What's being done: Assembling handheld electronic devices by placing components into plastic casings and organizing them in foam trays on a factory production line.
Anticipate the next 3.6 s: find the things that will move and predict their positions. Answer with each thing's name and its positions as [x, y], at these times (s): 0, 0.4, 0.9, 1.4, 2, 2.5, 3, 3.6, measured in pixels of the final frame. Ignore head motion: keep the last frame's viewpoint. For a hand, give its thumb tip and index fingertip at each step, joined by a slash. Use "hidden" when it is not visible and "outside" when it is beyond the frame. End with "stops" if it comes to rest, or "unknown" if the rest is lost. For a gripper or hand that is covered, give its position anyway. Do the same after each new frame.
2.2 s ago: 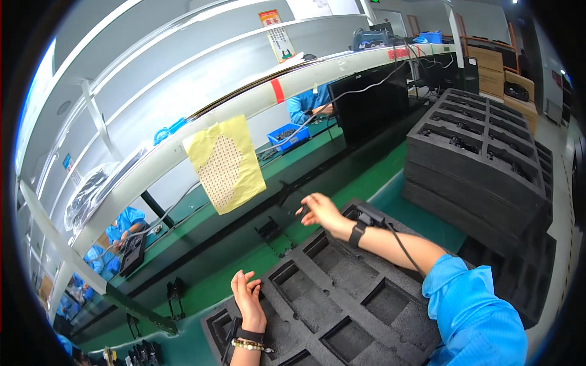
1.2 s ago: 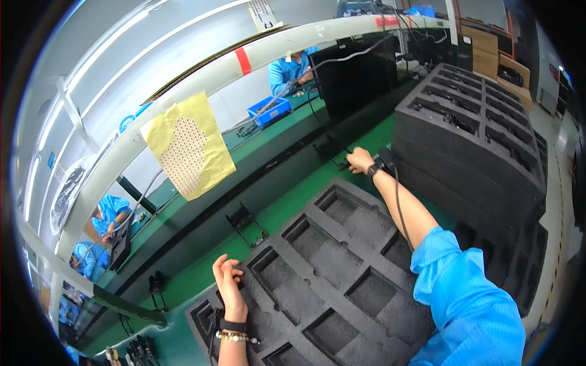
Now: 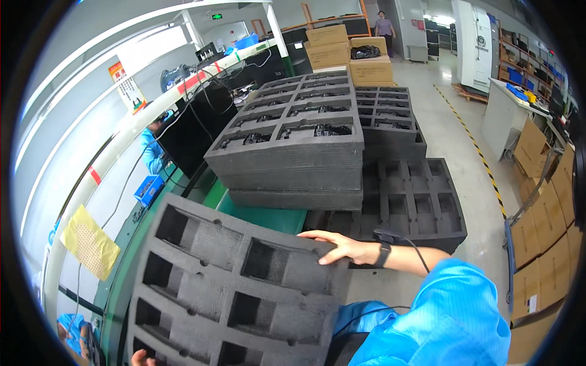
empty black foam tray: [233, 293] [316, 154] [497, 139] [471, 190] [399, 192] [382, 192] stops
black foam tray filled with casings: [288, 112] [288, 112] [288, 112] [288, 112] [288, 112] [288, 112] [288, 112] [269, 114]
left hand: [150, 358]/[146, 350] outside/[115, 358] [270, 253]/[278, 232] [247, 263]/[244, 240] [244, 274]/[238, 256] [246, 276]/[238, 257] [255, 275]/[246, 258] [267, 268]/[259, 250]
right hand: [321, 263]/[299, 237] [468, 196]/[453, 160] [535, 234]/[531, 229] [522, 251]/[518, 248] [474, 221]/[470, 222] [449, 183]/[460, 177] [367, 130]/[353, 137] [344, 128]/[331, 135]

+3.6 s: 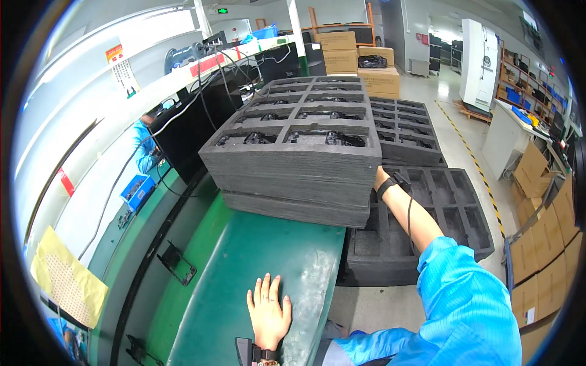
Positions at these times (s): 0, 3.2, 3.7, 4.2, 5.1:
black foam tray filled with casings: [295, 117] [362, 244] [344, 246] [314, 286] outside
black plastic device casing: hidden hidden hidden [211, 308] outside
left hand: [286, 299]/[277, 279] [377, 270]/[304, 254] [375, 276]/[321, 258] outside/[245, 355] unknown

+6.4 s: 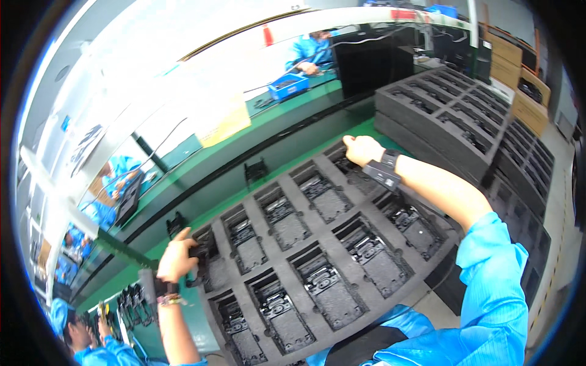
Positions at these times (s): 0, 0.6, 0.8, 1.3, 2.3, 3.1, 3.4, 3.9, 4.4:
black plastic device casing: [204, 256] [233, 211] [241, 202] [250, 213] [259, 220] [275, 217] [284, 211] [281, 218] [270, 228]
black plastic device casing: [353, 167] [346, 101] [299, 111] [293, 183] [294, 195] [297, 188] [299, 186] [311, 188] [304, 199]
left hand: [192, 260]/[195, 245] [229, 219]/[229, 192] [247, 217]/[245, 191] [256, 223]/[260, 204] [263, 220]/[257, 209] [277, 215]/[275, 213] [292, 224]/[255, 210] [282, 231]/[255, 209] [272, 240]/[249, 216]
right hand: [349, 146]/[350, 147] [351, 100]/[351, 90] [313, 105]/[313, 120] [311, 181]/[297, 182] [299, 193]/[295, 205] [313, 194]/[284, 206] [314, 173]/[281, 198] [313, 191]/[292, 197] [315, 226]/[286, 227]

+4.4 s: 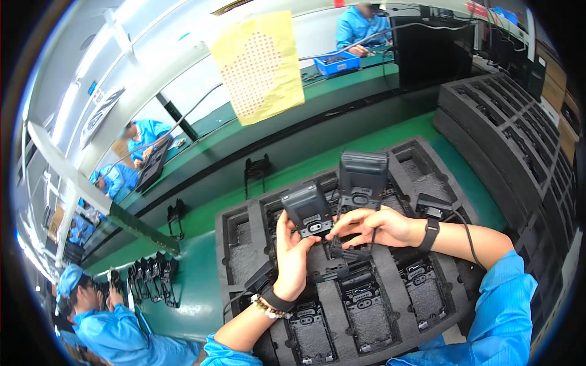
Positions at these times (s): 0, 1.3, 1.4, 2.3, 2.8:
left hand: [313, 238]/[290, 206] outside outside outside outside
right hand: [368, 233]/[334, 229] [370, 224]/[337, 221] [370, 223]/[337, 220] stops

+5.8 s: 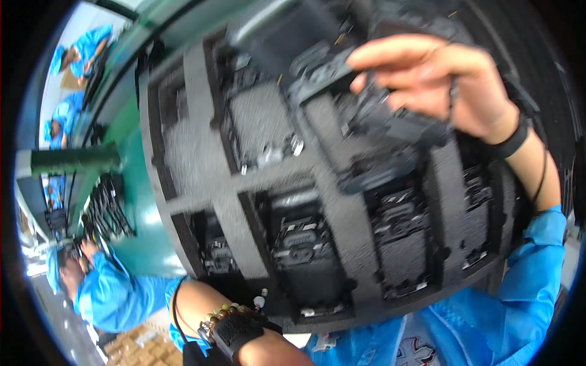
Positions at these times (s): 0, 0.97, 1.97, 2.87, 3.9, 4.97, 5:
black plastic device casing: [325, 82] [321, 67] [299, 85] [299, 12] [283, 50] [299, 45] [298, 45]
black plastic device casing: [412, 59] [424, 21] [424, 3] [420, 6] [394, 22] [398, 27] [390, 29]
right hand: [432, 68]/[358, 57] [419, 75]/[346, 57] [429, 44]/[407, 55] [417, 43]/[394, 45] [424, 2]/outside [420, 27]/[358, 42] [415, 41]/[352, 45]

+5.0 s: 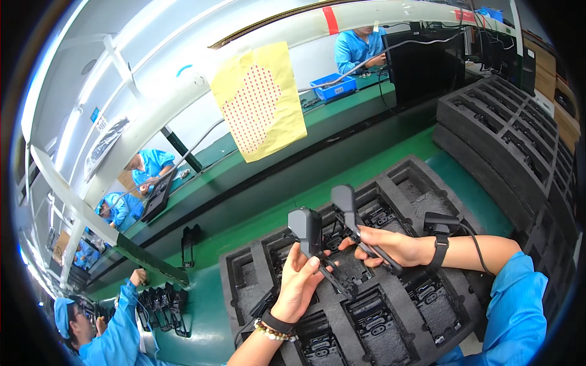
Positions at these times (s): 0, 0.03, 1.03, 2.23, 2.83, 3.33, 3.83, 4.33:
black plastic device casing: [314, 247] [313, 247] [292, 250] [301, 248] stops
black plastic device casing: [357, 227] [354, 229] [355, 221] [371, 204] [374, 203] stops
left hand: [314, 256]/[314, 239] [314, 258]/[314, 240] [311, 273]/[307, 231] [301, 239]/[303, 244] [304, 237]/[306, 240] stops
right hand: [363, 227]/[342, 238] [361, 236]/[340, 239] [362, 264]/[357, 207] [375, 197]/[364, 209] [377, 195]/[365, 207] [377, 194]/[364, 206] stops

